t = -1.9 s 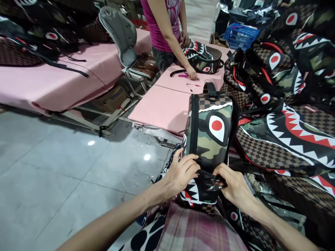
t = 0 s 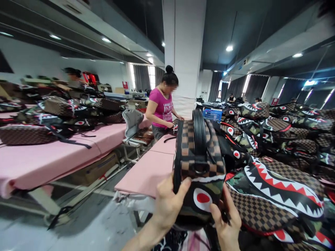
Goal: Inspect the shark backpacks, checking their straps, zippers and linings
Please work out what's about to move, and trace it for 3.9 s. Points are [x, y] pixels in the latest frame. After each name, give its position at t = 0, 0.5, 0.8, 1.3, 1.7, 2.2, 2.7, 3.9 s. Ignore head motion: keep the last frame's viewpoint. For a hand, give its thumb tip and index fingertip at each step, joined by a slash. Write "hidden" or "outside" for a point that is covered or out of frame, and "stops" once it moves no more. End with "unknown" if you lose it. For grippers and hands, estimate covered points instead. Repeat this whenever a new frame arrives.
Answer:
checkered camo shark backpack: [200, 171] [194, 168] [187, 168] stops
small black thread snips: [225, 215] [226, 187] [210, 173] stops
left hand: [188, 179]/[189, 178] [190, 178]/[190, 177] [185, 155]/[186, 153] [183, 142]/[181, 152] [189, 155]/[189, 157] [185, 150]/[186, 152] [183, 153]/[182, 158] [187, 156]/[188, 156]
right hand: [211, 203]/[220, 183] [217, 180]/[215, 172] [206, 169]/[200, 159] [206, 169]/[201, 160] [206, 169]/[200, 160] [207, 169]/[201, 160] [204, 170]/[198, 161] [207, 169]/[201, 159]

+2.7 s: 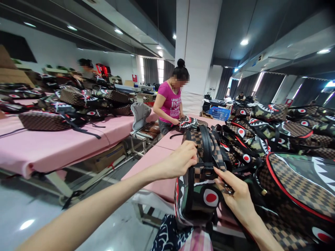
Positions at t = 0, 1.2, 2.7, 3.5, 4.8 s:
small black thread snips: [226, 185] [229, 184] [233, 160] [232, 167] [226, 170]
left hand: [196, 159]/[194, 164] [200, 162]/[201, 162] [192, 151]/[191, 158] [204, 160]/[206, 156] [204, 157]/[202, 163]
right hand: [220, 181]/[213, 169] [222, 180]/[216, 167] [223, 162]/[225, 155] [224, 165]/[222, 158] [222, 169]/[221, 166]

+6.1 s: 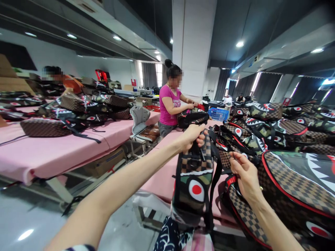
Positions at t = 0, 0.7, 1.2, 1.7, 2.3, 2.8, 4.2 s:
checkered camo shark backpack: [195, 178] [196, 186] [194, 186] [192, 180] [182, 185] [177, 186] [190, 182]
small black thread snips: [234, 159] [228, 172] [228, 173] [242, 143] [173, 149] [182, 153] [229, 141]
left hand: [206, 125]/[208, 133] [193, 122]/[192, 124] [183, 137]/[183, 141] [177, 150]/[175, 143] [156, 151]/[157, 148] [168, 160]/[173, 153] [211, 171]/[203, 152]
right hand: [233, 159]/[231, 154] [221, 169]/[219, 161] [220, 172]/[219, 163] [233, 138]/[227, 138] [176, 148]/[167, 148] [186, 154]/[176, 146] [218, 138]/[216, 146]

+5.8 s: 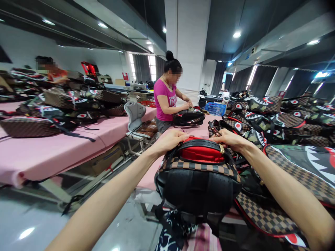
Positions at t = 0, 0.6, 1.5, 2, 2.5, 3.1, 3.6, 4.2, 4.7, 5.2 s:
checkered camo shark backpack: [199, 178] [205, 181] [207, 180] [201, 180] [202, 182] [200, 187] [199, 213] [194, 207] [193, 212] [194, 211]
small black thread snips: [216, 132] [217, 134] [266, 172] [221, 183] [229, 178] [234, 179] [221, 185] [212, 189] [215, 194] [228, 215]
left hand: [192, 136]/[186, 145] [223, 174]/[220, 173] [222, 162]/[209, 165] [218, 162]/[214, 161] [177, 164]/[181, 172] [192, 176]/[195, 172] [191, 149]/[198, 155] [183, 186]/[188, 188] [181, 193]/[186, 195] [169, 215]/[179, 221]
right hand: [209, 141]/[219, 144] [209, 142]/[217, 146] [247, 161]/[242, 170] [209, 179]/[207, 183] [216, 173]/[215, 177] [219, 178]/[220, 181] [214, 152]/[214, 157] [206, 186]/[212, 194] [209, 192]/[213, 198] [220, 218]/[219, 221]

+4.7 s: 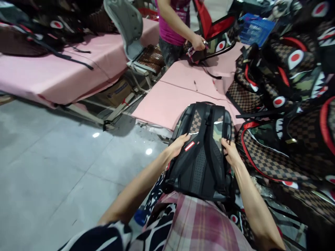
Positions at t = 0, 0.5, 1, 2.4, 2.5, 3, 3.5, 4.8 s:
checkered camo shark backpack: [202, 152] [202, 152] [207, 149] [208, 134] [207, 134] [209, 131] stops
small black thread snips: [228, 142] [238, 163] [248, 132] [250, 118] [229, 111] [234, 107] [232, 108] [231, 103]
left hand: [190, 136]/[196, 138] [177, 152]/[187, 156] [178, 118]/[177, 116] [226, 95]/[223, 97] [225, 97]/[223, 97] [221, 102]/[218, 102] [218, 100]/[217, 102] [215, 93]/[212, 96]
right hand: [221, 140]/[224, 145] [230, 164]/[226, 164] [236, 135]/[235, 138] [239, 113]/[238, 111] [231, 110]/[227, 106] [230, 108]/[231, 105] [230, 108]/[231, 105] [230, 104]/[229, 103]

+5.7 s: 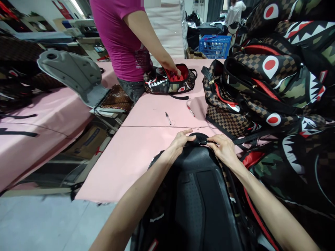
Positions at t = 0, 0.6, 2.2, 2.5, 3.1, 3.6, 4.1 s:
left hand: [197, 138]/[193, 130] [197, 136]/[192, 131] [201, 138]/[198, 138] [200, 139]/[198, 139] [201, 138]/[198, 139] [198, 136]/[197, 133] [197, 136]/[197, 134]

